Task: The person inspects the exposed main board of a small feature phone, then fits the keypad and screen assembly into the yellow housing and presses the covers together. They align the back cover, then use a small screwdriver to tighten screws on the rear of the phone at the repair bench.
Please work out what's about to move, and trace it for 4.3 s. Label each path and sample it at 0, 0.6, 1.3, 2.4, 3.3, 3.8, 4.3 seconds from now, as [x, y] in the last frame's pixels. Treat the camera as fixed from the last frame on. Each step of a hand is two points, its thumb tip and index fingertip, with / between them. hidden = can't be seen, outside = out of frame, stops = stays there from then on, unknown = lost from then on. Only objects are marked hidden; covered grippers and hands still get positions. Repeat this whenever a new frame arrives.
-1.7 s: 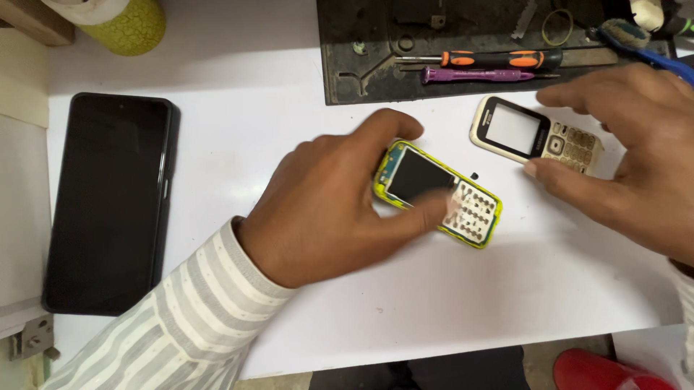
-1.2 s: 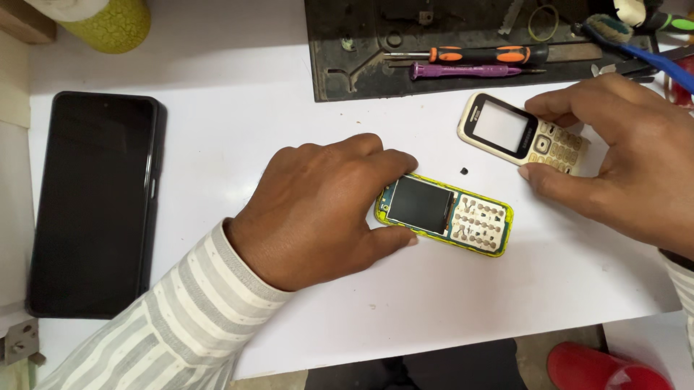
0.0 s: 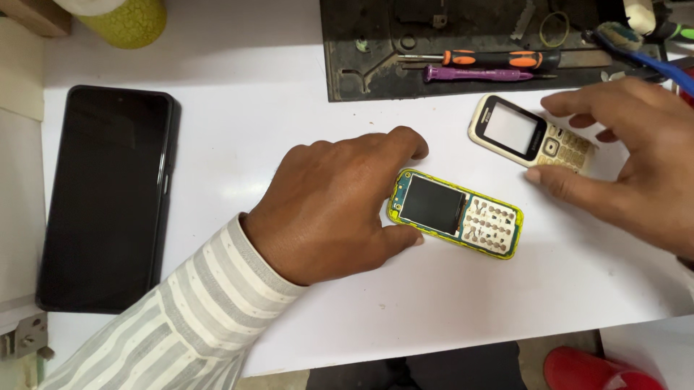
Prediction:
yellow feature phone body: [455, 213] [454, 212] hidden hidden [467, 197] [457, 200] [463, 197]
cream phone front cover with keypad: [534, 138] [508, 175] [461, 209] [466, 209] [466, 208] [456, 210] [463, 207]
left hand: [415, 235]/[413, 158] [364, 162]/[384, 121] [369, 164]/[391, 112] [415, 207]/[425, 152] [427, 212]/[428, 194] stops
right hand: [539, 177]/[559, 111] [516, 214]/[527, 145] [479, 253]/[470, 187] [482, 248]/[473, 178] [482, 227]/[488, 200] [466, 229]/[472, 195] [474, 226]/[478, 181]

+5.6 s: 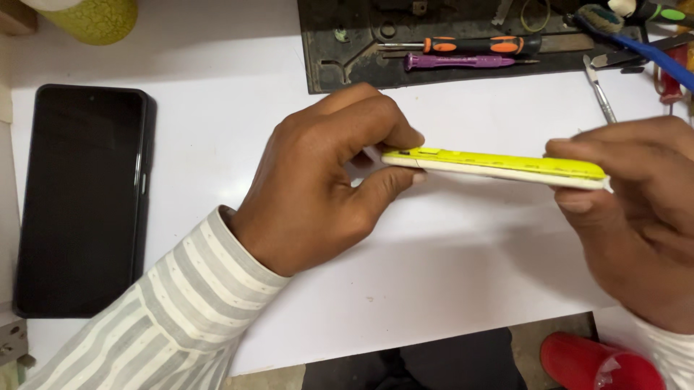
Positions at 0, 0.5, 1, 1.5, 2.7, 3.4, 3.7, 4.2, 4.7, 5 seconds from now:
yellow feature phone body: [493, 161] [495, 196] [503, 185] [492, 165] [469, 58] [485, 138] [476, 147] [472, 113] [473, 141] [474, 126]
cream phone front cover with keypad: [493, 173] [495, 208] [503, 196] [493, 179] [505, 101] [484, 153] [476, 161] [472, 126] [472, 153] [474, 138]
left hand: [417, 175]/[416, 144] [479, 221]/[495, 177] [488, 211]/[491, 161] [463, 198]/[459, 164] [436, 126]/[432, 82] [455, 169]/[455, 121] [451, 176]/[457, 135] [433, 153]/[434, 116] [446, 176]/[449, 127] [435, 163]/[442, 123]
right hand: [558, 186]/[562, 145] [485, 205]/[503, 160] [500, 189]/[520, 157] [520, 185]/[531, 136] [581, 124]/[551, 101] [516, 161]/[510, 106] [501, 156]/[498, 123] [560, 119]/[534, 99] [504, 149]/[493, 117] [535, 131]/[520, 100]

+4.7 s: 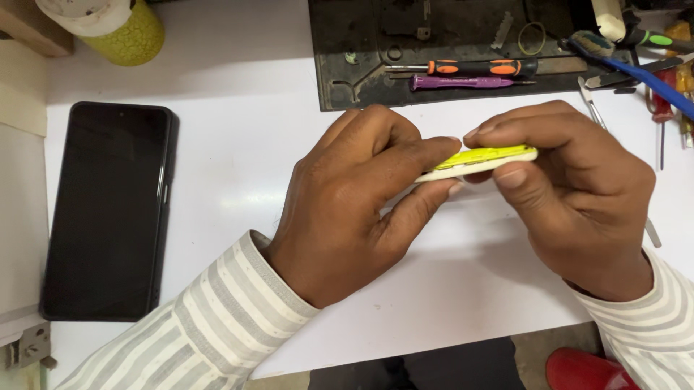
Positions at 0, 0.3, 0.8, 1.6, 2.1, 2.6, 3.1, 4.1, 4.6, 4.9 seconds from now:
yellow feature phone body: [475, 157] [476, 143] [459, 167] [462, 140] [447, 165] [446, 182] [466, 128] [456, 137] [452, 141] [466, 148]
cream phone front cover with keypad: [475, 168] [476, 155] [461, 177] [461, 150] [447, 174] [441, 189] [465, 140] [446, 149] [458, 130] [469, 136]
left hand: [450, 190]/[452, 143] [439, 178]/[445, 140] [448, 193]/[456, 158] [429, 160]/[424, 127] [432, 185]/[432, 151] [434, 199]/[439, 175] [404, 147]/[408, 119] [375, 112]/[387, 85] [419, 150]/[432, 110] [428, 163]/[435, 125]
right hand: [505, 165]/[494, 135] [535, 148]/[520, 119] [484, 179]/[475, 148] [494, 153]/[494, 126] [451, 178]/[461, 152] [444, 190]/[459, 176] [532, 134]/[528, 99] [542, 178]/[521, 115] [541, 145]/[507, 110] [538, 147]/[519, 116]

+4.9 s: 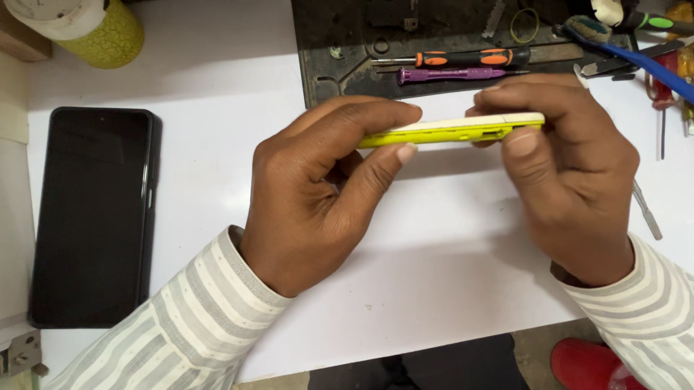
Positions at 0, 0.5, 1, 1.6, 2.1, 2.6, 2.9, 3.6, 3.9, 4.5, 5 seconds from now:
yellow feature phone body: [445, 135] [446, 160] [444, 144] [450, 146] [445, 150] [443, 149] [452, 156] [447, 178] [417, 134] stops
cream phone front cover with keypad: [447, 124] [446, 147] [444, 129] [450, 132] [445, 140] [445, 130] [458, 136] [447, 167] [405, 78] [426, 104] [427, 132]
left hand: [407, 152]/[412, 114] [411, 175]/[416, 139] [403, 158]/[405, 125] [401, 160]/[407, 123] [398, 168]/[401, 132] [398, 165]/[392, 136] [425, 190]/[421, 122] [428, 194]/[423, 150] [380, 135]/[374, 116] [364, 117]/[366, 97] [358, 114]/[358, 80]
right hand: [514, 133]/[498, 102] [465, 163]/[469, 135] [490, 152]/[496, 114] [495, 148]/[519, 108] [499, 157]/[529, 127] [494, 164]/[520, 129] [478, 174]/[509, 127] [462, 186]/[490, 145] [468, 163]/[482, 123] [483, 151]/[481, 113] [504, 137]/[479, 102]

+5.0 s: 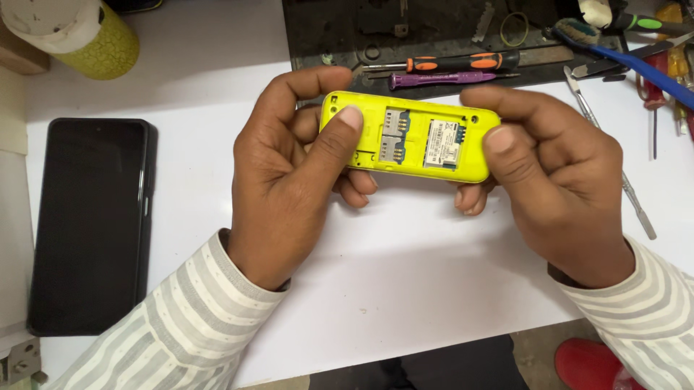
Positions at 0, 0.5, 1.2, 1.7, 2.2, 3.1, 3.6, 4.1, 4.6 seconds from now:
yellow feature phone body: [412, 136] [418, 125] [425, 125] [432, 124] [433, 124] [433, 125] [431, 125] [429, 125] [426, 124]
cream phone front cover with keypad: [418, 132] [420, 158] [425, 153] [433, 161] [434, 162] [434, 163] [432, 163] hidden hidden
left hand: [349, 115]/[348, 81] [393, 149]/[362, 70] [393, 150]/[366, 79] [399, 180]/[368, 55] [395, 180]/[368, 58] [402, 178]/[371, 61] [399, 173]/[370, 61] [403, 171]/[372, 67] [396, 175]/[375, 68]
right hand: [495, 136]/[470, 101] [529, 107]/[479, 91] [537, 110]/[479, 96] [543, 103]/[490, 89] [544, 103]/[491, 87] [545, 104]/[492, 88] [540, 105]/[490, 87] [536, 105]/[488, 84] [533, 105]/[481, 86]

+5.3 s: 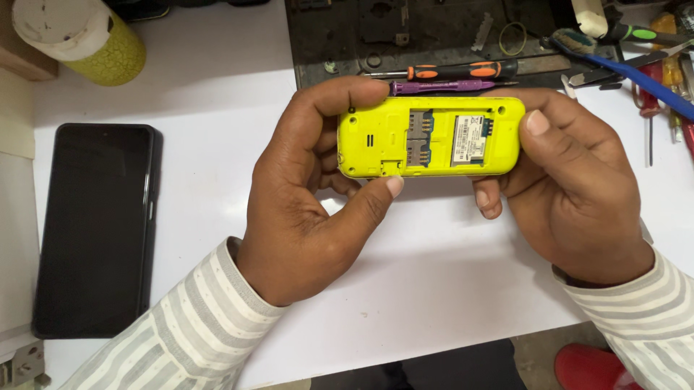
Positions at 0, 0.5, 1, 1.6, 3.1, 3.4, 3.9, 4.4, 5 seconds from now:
yellow feature phone body: [430, 136] [431, 136] [432, 137] [425, 140] [430, 138] [433, 137] [420, 142] [411, 186] [410, 202]
metal tweezers: [525, 66] [525, 66] [525, 66] [525, 66] [525, 66] [525, 66] [525, 66] [525, 66] [485, 61]
left hand: [393, 186]/[376, 92] [388, 192]/[382, 89] [375, 192]/[382, 89] [369, 150]/[368, 71] [342, 187]/[374, 97] [341, 190]/[379, 96] [397, 193]/[386, 109] [395, 225]/[389, 158] [380, 240]/[375, 172]
right hand: [541, 116]/[486, 113] [543, 115]/[485, 112] [545, 114]/[487, 112] [535, 119]/[481, 113] [538, 111]/[481, 109] [536, 107]/[480, 107] [511, 118]/[468, 109] [488, 145]/[479, 120] [496, 86]/[488, 68]

